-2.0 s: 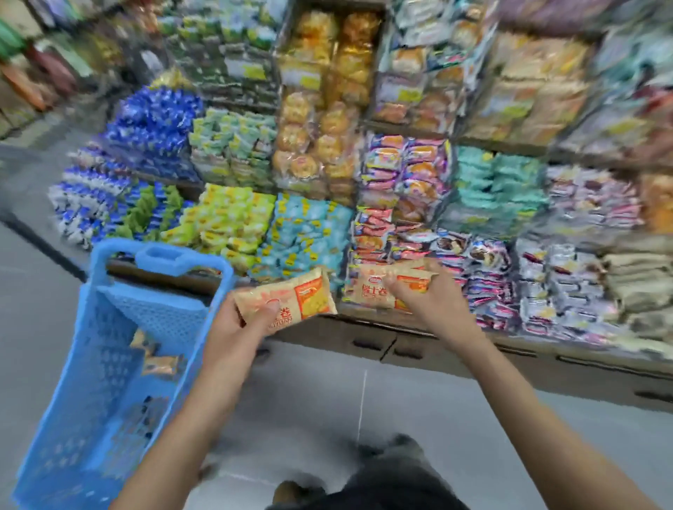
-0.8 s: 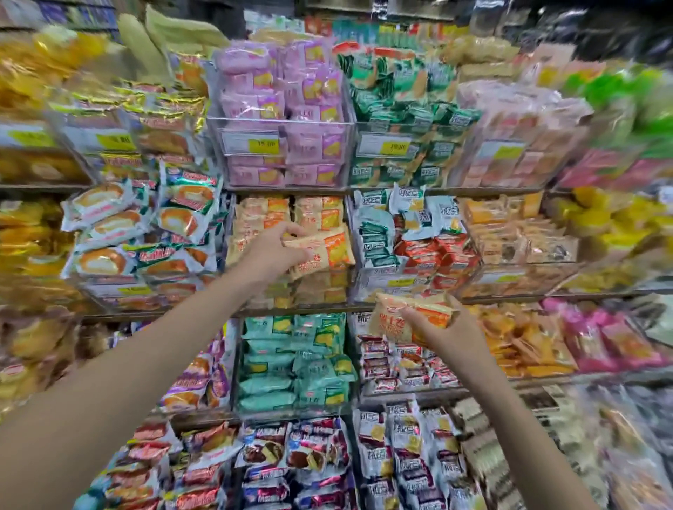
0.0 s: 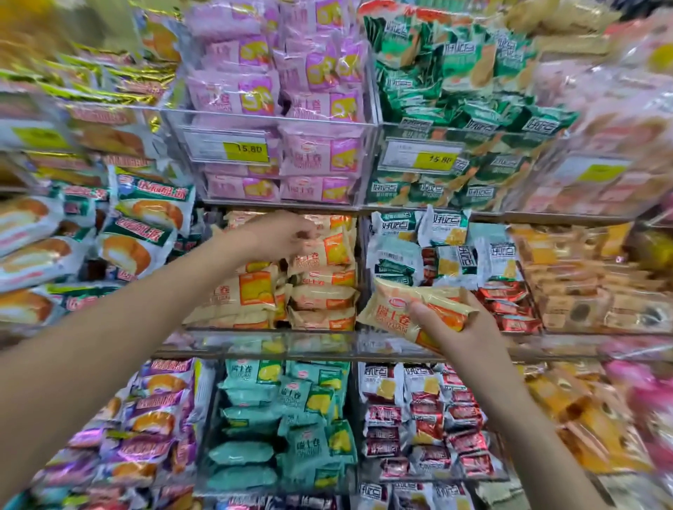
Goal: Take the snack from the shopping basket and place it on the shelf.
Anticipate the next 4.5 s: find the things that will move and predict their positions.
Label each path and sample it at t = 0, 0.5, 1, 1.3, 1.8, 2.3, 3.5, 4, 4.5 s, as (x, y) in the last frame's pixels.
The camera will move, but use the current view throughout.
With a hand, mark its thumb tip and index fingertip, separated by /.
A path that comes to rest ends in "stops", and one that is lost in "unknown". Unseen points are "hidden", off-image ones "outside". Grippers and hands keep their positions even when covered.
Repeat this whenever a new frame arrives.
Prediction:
beige and orange Swiss roll packet: (321, 250) (325, 250) (325, 243) (329, 249) (319, 248) (326, 250) (312, 289) hidden hidden
beige and orange Swiss roll packet: (415, 314) (381, 287) (328, 269) (330, 279) (320, 285) (326, 280) (326, 280) hidden hidden
left hand: (308, 245)/(316, 239) (314, 243)/(326, 231) (310, 270)/(322, 257) (317, 271)/(331, 267) (303, 271)/(316, 266) (306, 266)/(318, 261) (245, 481)/(253, 479) unknown
right hand: (411, 310)/(420, 308) (364, 291)/(382, 264) (309, 273)/(346, 238) (319, 275)/(355, 232) (334, 261)/(333, 233) (348, 243)/(337, 250) (320, 421)/(316, 434) outside outside

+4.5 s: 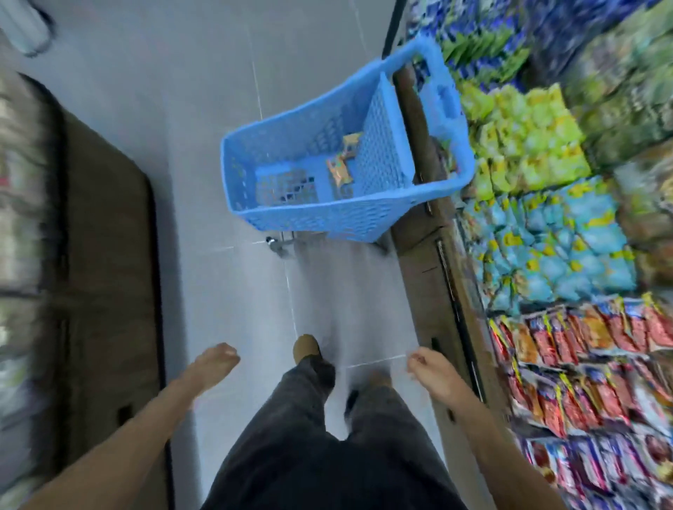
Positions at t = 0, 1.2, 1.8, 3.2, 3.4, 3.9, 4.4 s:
beige and orange Swiss roll packet: (339, 170) (339, 170) (339, 170) (281, 147) (317, 153) (525, 387) outside
beige and orange Swiss roll packet: (351, 144) (339, 139) (341, 148) (322, 157) (353, 191) outside outside
left hand: (238, 356)/(236, 351) (297, 198)/(300, 199) (307, 166)/(314, 163) (278, 143)/(284, 141) (316, 151)/(325, 149) (523, 382)/(542, 384) outside
right hand: (410, 363)/(405, 371) (346, 152)/(346, 136) (347, 157)/(345, 151) (330, 176)/(332, 162) (371, 202)/(367, 197) outside outside

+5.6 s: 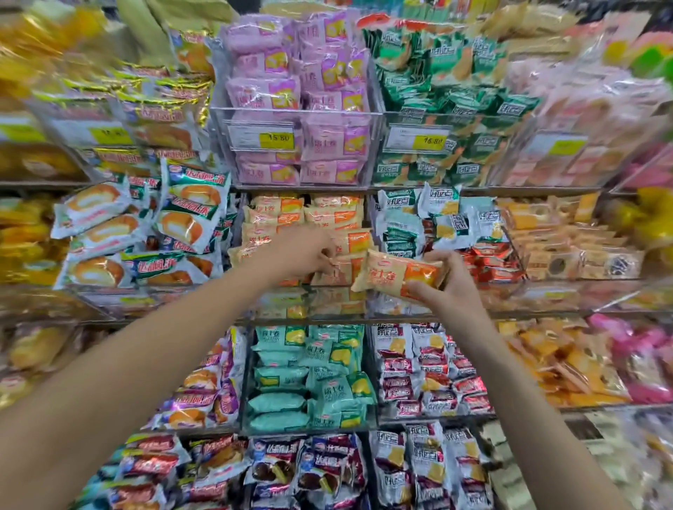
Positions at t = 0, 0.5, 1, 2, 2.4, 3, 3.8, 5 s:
beige and orange Swiss roll packet: (400, 274) (342, 269) (342, 275) (341, 260) stops
left hand: (334, 266)/(330, 259) (326, 236)/(333, 244) (342, 270)/(340, 259) (330, 214)/(331, 212) (327, 224)/(326, 227) (330, 248)/(336, 227) (321, 218)/(338, 213) (290, 237)/(291, 229)
right hand: (408, 281)/(423, 261) (354, 274)/(353, 256) (356, 273)/(355, 268) (359, 216)/(356, 217) (354, 215)/(351, 213) (362, 249)/(355, 226) (351, 205)/(343, 202) (341, 249)/(337, 241)

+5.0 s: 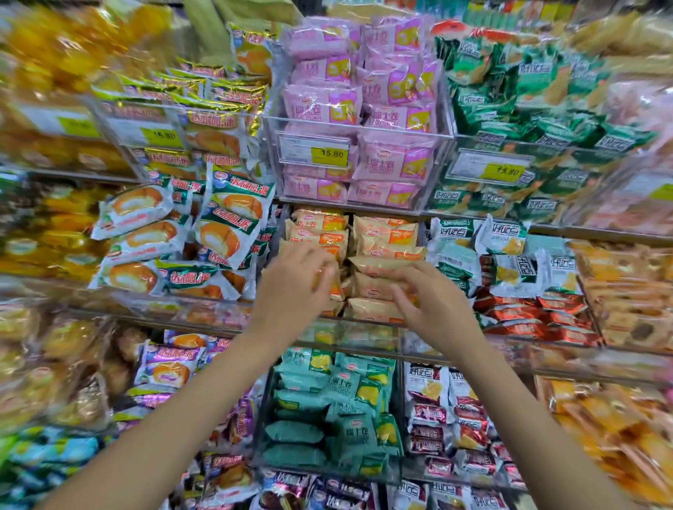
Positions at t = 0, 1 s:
left hand: (332, 266)/(334, 256) (309, 277)/(321, 252)
right hand: (387, 286)/(382, 275) (331, 281)/(336, 251)

